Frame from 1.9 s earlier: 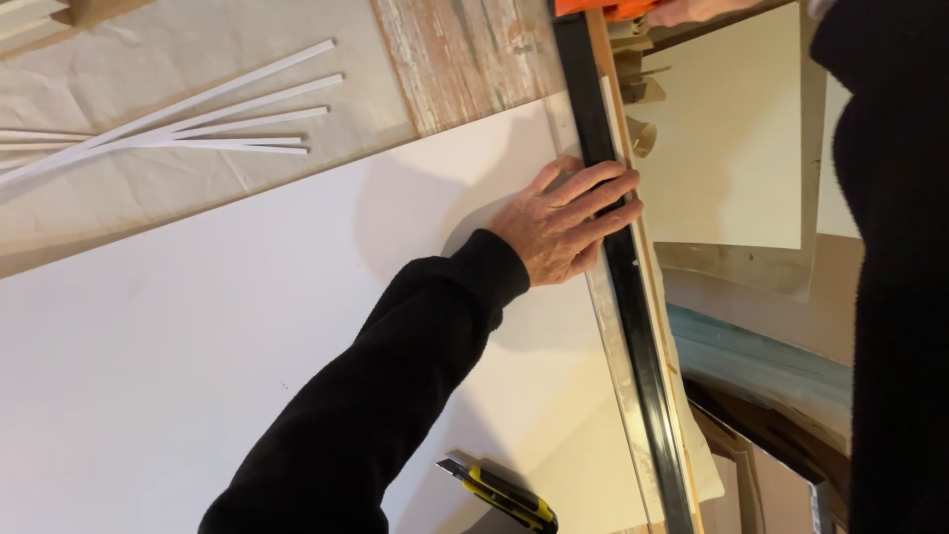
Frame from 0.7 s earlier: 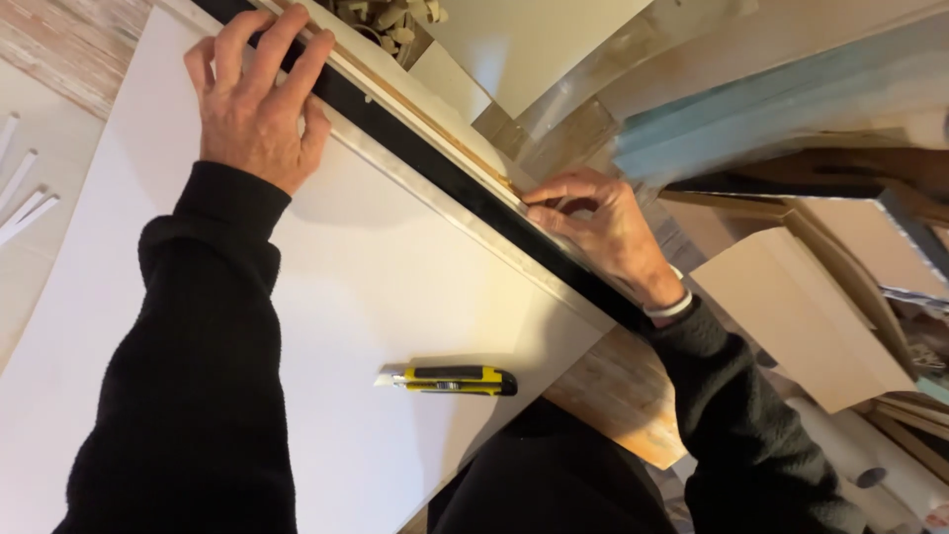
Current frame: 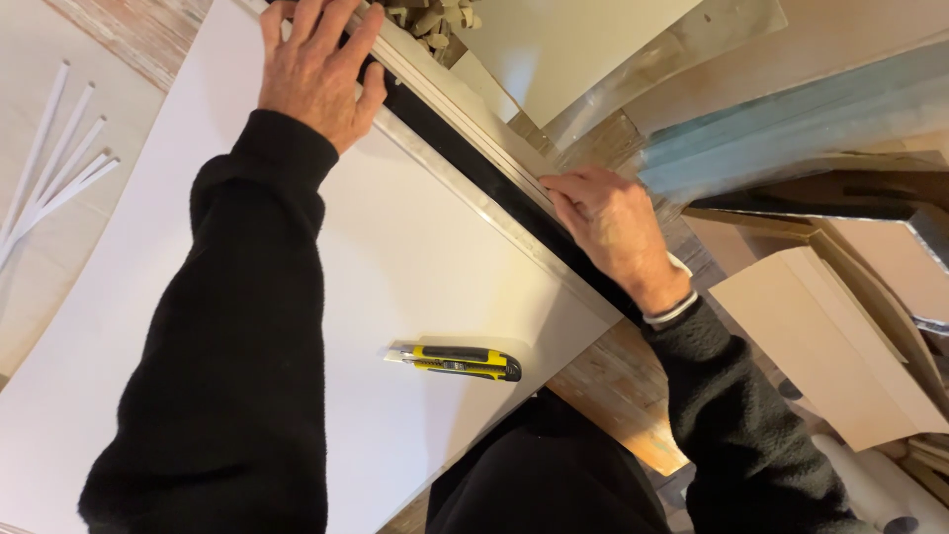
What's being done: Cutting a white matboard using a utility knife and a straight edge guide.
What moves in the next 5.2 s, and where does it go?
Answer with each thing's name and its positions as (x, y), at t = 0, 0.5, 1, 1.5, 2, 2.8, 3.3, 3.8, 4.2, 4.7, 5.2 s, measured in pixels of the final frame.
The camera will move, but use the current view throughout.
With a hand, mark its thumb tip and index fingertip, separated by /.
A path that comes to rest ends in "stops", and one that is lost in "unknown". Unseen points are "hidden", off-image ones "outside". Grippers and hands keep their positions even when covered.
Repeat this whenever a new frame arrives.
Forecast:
long black straight edge guide: (397, 98) (388, 91) (388, 91) (525, 224) (543, 240) (531, 246) (544, 225) (544, 225) (538, 227) (527, 216) (519, 193)
thin white matboard strip: (423, 77) (425, 87) (310, 222) stops
left hand: (373, 61)/(379, 10) (328, 130)/(266, 61) (482, 191)/(399, 113) (489, 177)/(413, 118) (490, 175)/(449, 148) (504, 191)/(415, 110) (485, 167)/(443, 155) (490, 165)/(444, 146) (479, 169)/(445, 144) (479, 161)/(440, 131) (506, 177)/(412, 84)
right hand: (559, 201)/(547, 185) (534, 229)/(528, 213) (488, 332)/(481, 313) (692, 327)/(695, 317) (651, 327)/(654, 318) (653, 336)/(657, 329) (619, 355)/(669, 317) (622, 349)/(668, 318) (626, 358)/(671, 320) (625, 353)/(666, 318) (440, 365)/(438, 348)

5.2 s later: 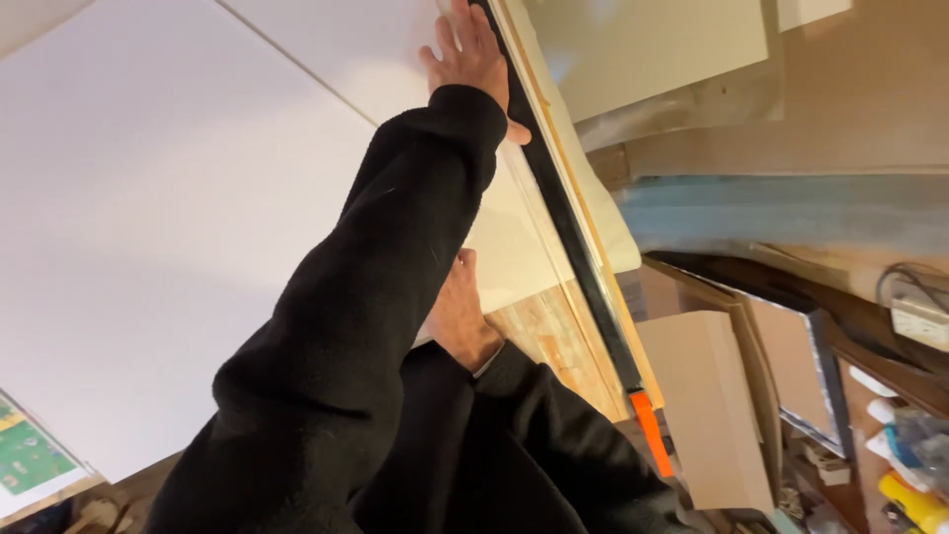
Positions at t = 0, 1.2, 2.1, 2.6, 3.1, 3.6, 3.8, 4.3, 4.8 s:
yellow and black utility knife: hidden hidden outside outside outside outside outside outside (761, 138)
long black straight edge guide: (537, 148) (512, 100) (472, 25) (470, 13) (471, 12) (500, 65) (500, 63) (498, 65) (530, 165)
left hand: (522, 140)/(473, 15) (522, 156)/(475, 34) (492, 93)/(479, 32) (493, 92)/(481, 32) (507, 110)/(484, 30) (535, 155)/(479, 27) (534, 155)/(478, 26) (531, 155)/(476, 27) (514, 145)/(468, 24)
right hand: (407, 280)/(410, 265) outside outside outside outside outside outside outside (724, 153)/(732, 130)

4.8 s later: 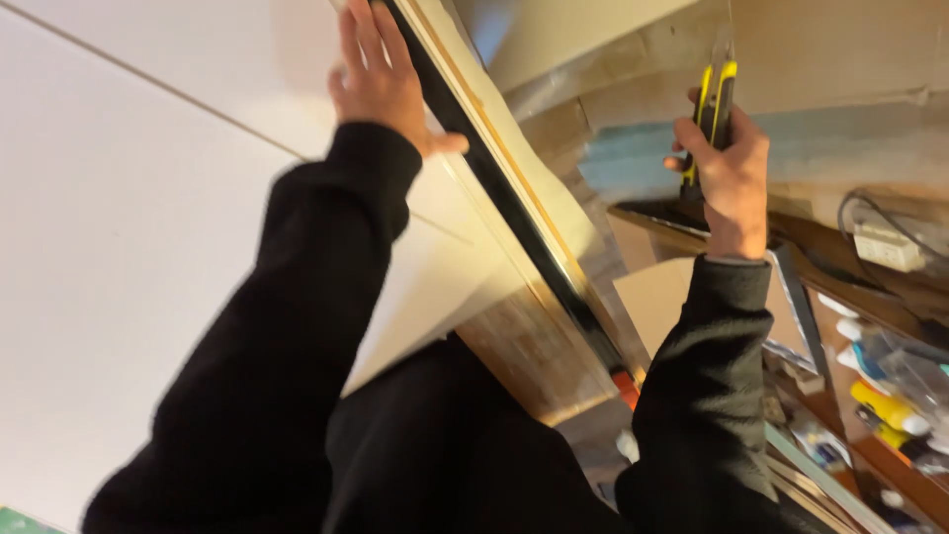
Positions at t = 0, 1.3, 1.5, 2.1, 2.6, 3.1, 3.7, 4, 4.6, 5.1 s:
yellow and black utility knife: (713, 111) hidden hidden hidden outside outside (459, 106) (507, 169) (579, 247) (608, 303)
long black straight edge guide: (477, 156) (453, 85) (455, 85) (462, 91) (470, 117) (490, 160) (499, 181) (502, 177) (511, 159) (511, 165)
left hand: (457, 134)/(379, 8) (473, 140)/(387, 11) (475, 142)/(390, 13) (477, 140)/(392, 11) (475, 135)/(391, 5) (473, 142)/(392, 7) (467, 139)/(383, 26) (469, 139)/(403, 34) (478, 112)/(415, 57) (479, 117)/(416, 56)
right hand: (678, 124)/(686, 96) outside outside outside outside (399, 17)/outside (482, 143)/(450, 75) (527, 209)/(508, 149) (594, 293)/(589, 246) (620, 343)/(619, 300)

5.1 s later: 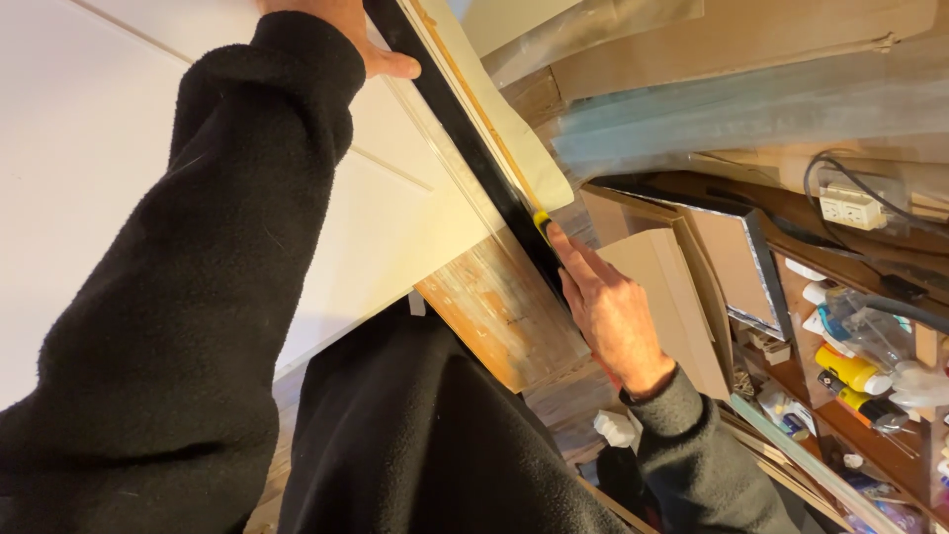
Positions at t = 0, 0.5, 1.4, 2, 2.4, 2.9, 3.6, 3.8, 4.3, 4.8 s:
yellow and black utility knife: (547, 233) (575, 276) hidden hidden outside (404, 19) (528, 186) (557, 223) (616, 220) (560, 164)
long black straight edge guide: (449, 111) (452, 120) (434, 51) (440, 69) (455, 111) (460, 124) (455, 118) (449, 111) stops
left hand: (410, 58)/outside (402, 67)/outside (440, 94)/outside (435, 96)/outside (432, 96)/outside (420, 85)/outside (421, 70)/outside (419, 64)/outside (423, 55)/outside (416, 61)/outside
right hand: (563, 277)/(557, 227) (588, 302)/(577, 251) outside outside outside (440, 73)/outside (548, 231)/(540, 183) (573, 265)/(568, 222) (605, 254)/(626, 206) (533, 197)/(546, 182)

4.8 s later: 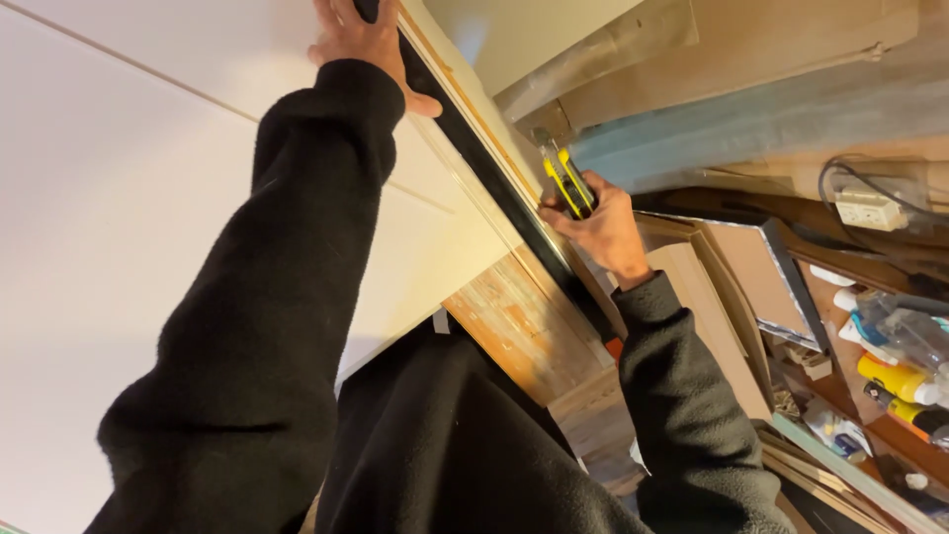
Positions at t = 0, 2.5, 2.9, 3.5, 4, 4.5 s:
yellow and black utility knife: (566, 181) (512, 218) (507, 216) (384, 236) (362, 244) (374, 264)
long black straight edge guide: (463, 141) (419, 9) (419, 9) (419, 9) (419, 9) (425, 107)
right hand: (544, 214)/(554, 198) (519, 249)/(513, 239) (505, 255)/(511, 236) (402, 265)/(400, 215) (397, 283)/(397, 240) (625, 382)/(638, 351)

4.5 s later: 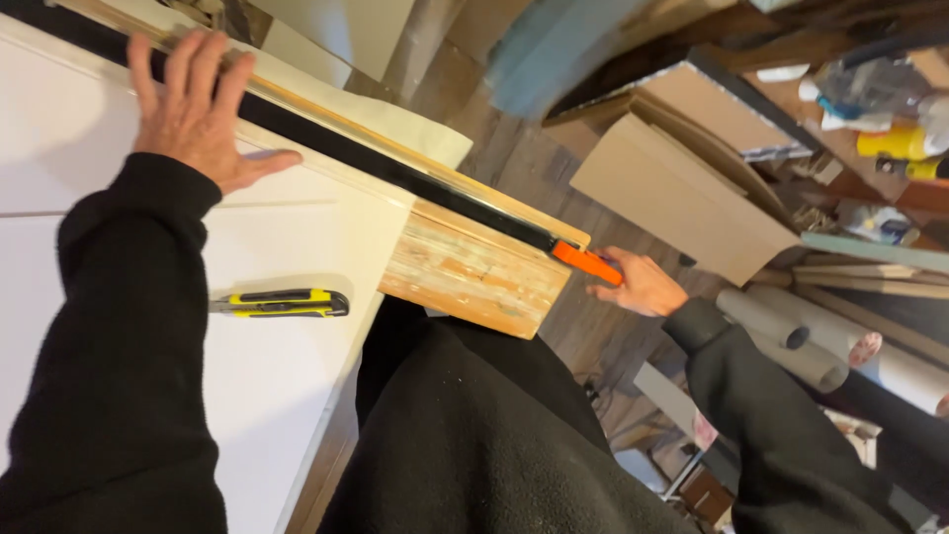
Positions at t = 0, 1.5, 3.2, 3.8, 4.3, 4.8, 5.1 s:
large white matboard: (215, 341) (215, 341) (215, 341) (215, 341) (150, 336) stops
long black straight edge guide: (274, 119) (269, 77) (152, 26) (260, 80) (284, 95) (277, 98) (274, 95)
left hand: (298, 159)/(244, 55) (279, 91)/outside (104, 55)/outside outside outside outside outside
right hand: (597, 295)/(600, 258) outside outside (349, 183)/(337, 115) (337, 169)/(326, 104) stops

